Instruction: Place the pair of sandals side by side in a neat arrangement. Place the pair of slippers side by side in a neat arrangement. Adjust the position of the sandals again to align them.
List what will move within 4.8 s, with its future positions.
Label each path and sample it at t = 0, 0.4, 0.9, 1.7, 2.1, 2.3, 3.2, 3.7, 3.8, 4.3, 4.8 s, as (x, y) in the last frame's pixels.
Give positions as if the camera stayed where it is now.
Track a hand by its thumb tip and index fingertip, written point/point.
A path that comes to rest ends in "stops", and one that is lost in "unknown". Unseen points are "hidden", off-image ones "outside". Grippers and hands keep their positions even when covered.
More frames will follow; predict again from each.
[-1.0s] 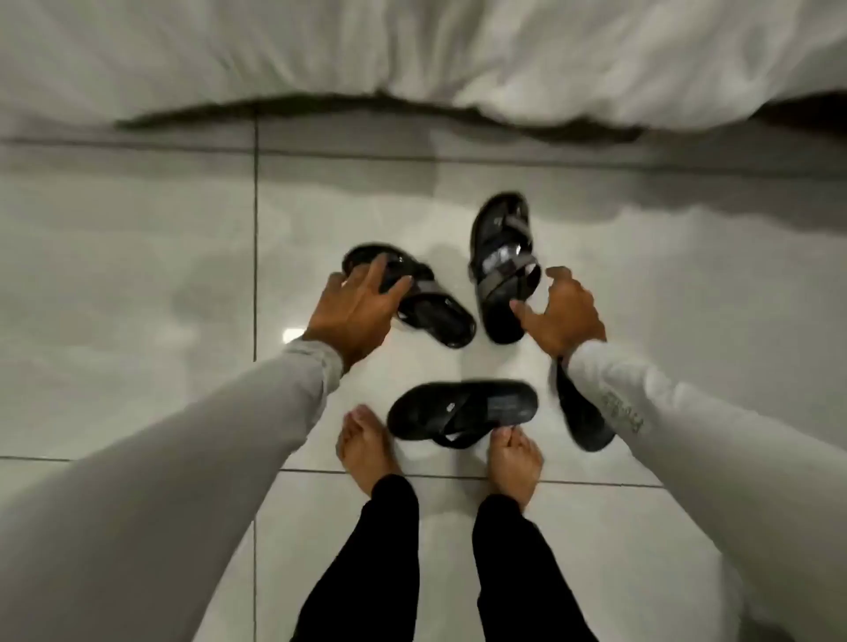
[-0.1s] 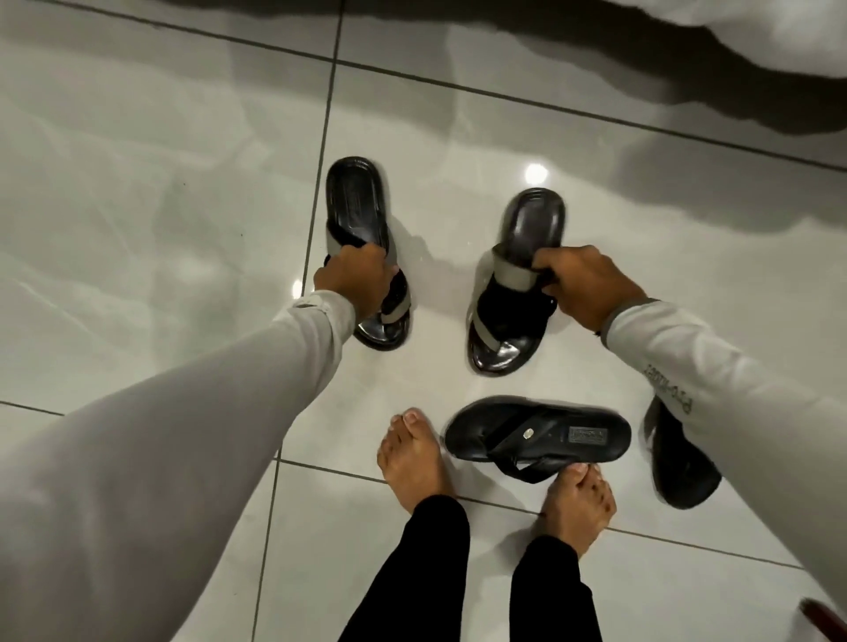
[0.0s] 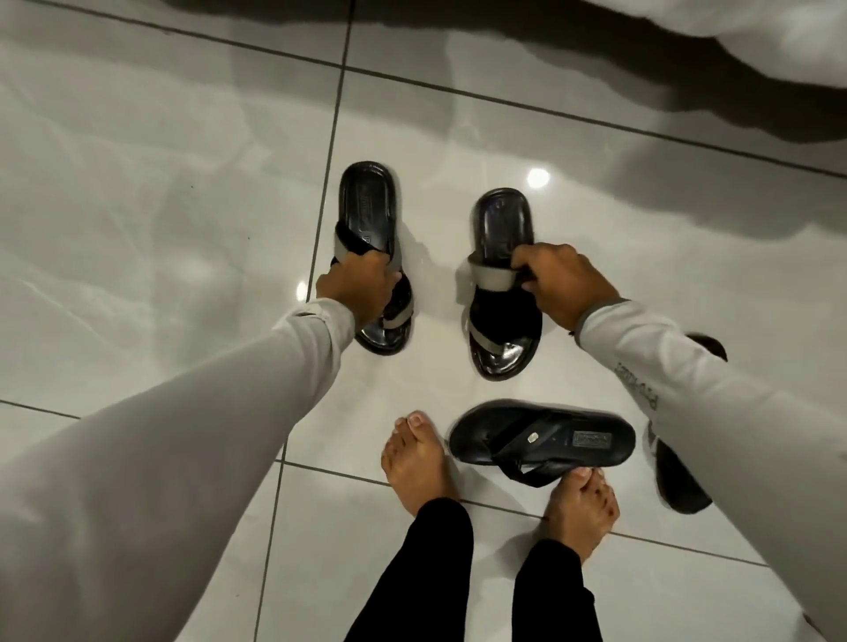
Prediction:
black sandal with grey straps: (373, 255) (380, 257) (385, 230) (390, 194) stops
black sandal with grey straps: (503, 283) (458, 260) (449, 213) (456, 189) stops
black flip-flop slipper: (541, 438) (541, 438) (541, 438) (553, 440) (542, 395) (563, 338) (630, 323) (709, 294) (727, 289) (814, 287) (807, 289)
black flip-flop slipper: (686, 426) (686, 426) (686, 426) (714, 427) (691, 410) (688, 409) (767, 358) outside outside outside outside
left hand: (397, 269)/(381, 275) (385, 276)/(348, 225) (363, 211)/(350, 181) (550, 448)/(552, 429) (552, 439)/(549, 432) (593, 397)/(590, 374) (688, 376)/(665, 306) (793, 349)/(756, 285) (812, 346)/(777, 279) outside (535, 342)/(532, 265)
right hand: (537, 285)/(516, 273) (479, 301)/(523, 275) (460, 253)/(484, 226) (686, 432)/(732, 429) (715, 405)/(738, 412) (714, 405)/(750, 398) (734, 411)/(761, 354) (830, 369)/outside outside outside (704, 354)/(735, 279)

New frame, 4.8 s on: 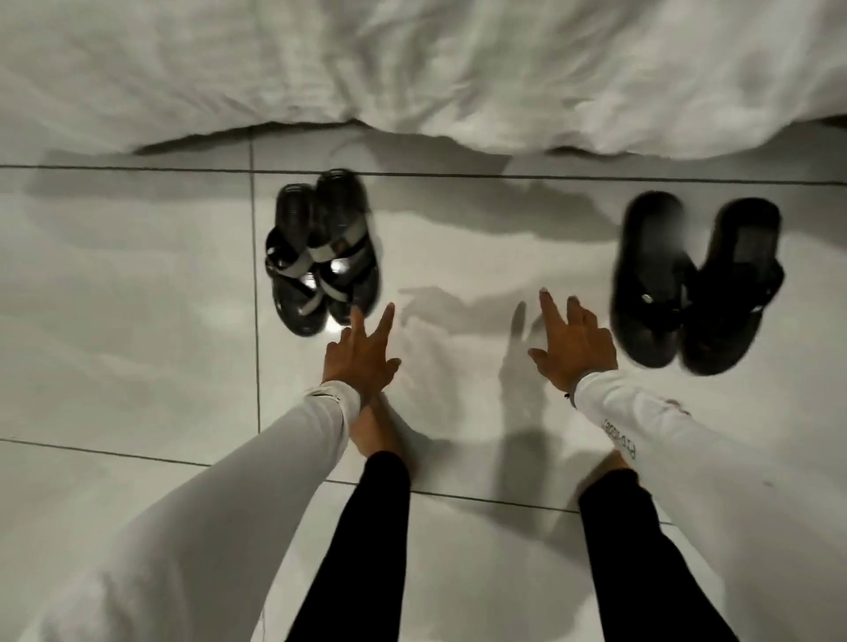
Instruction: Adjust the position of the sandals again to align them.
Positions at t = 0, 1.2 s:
black sandal with grey straps: (345, 246) (356, 265)
left hand: (397, 359)/(388, 302) (304, 268)/(295, 240)
right hand: (531, 351)/(549, 288) (353, 280)/(364, 265)

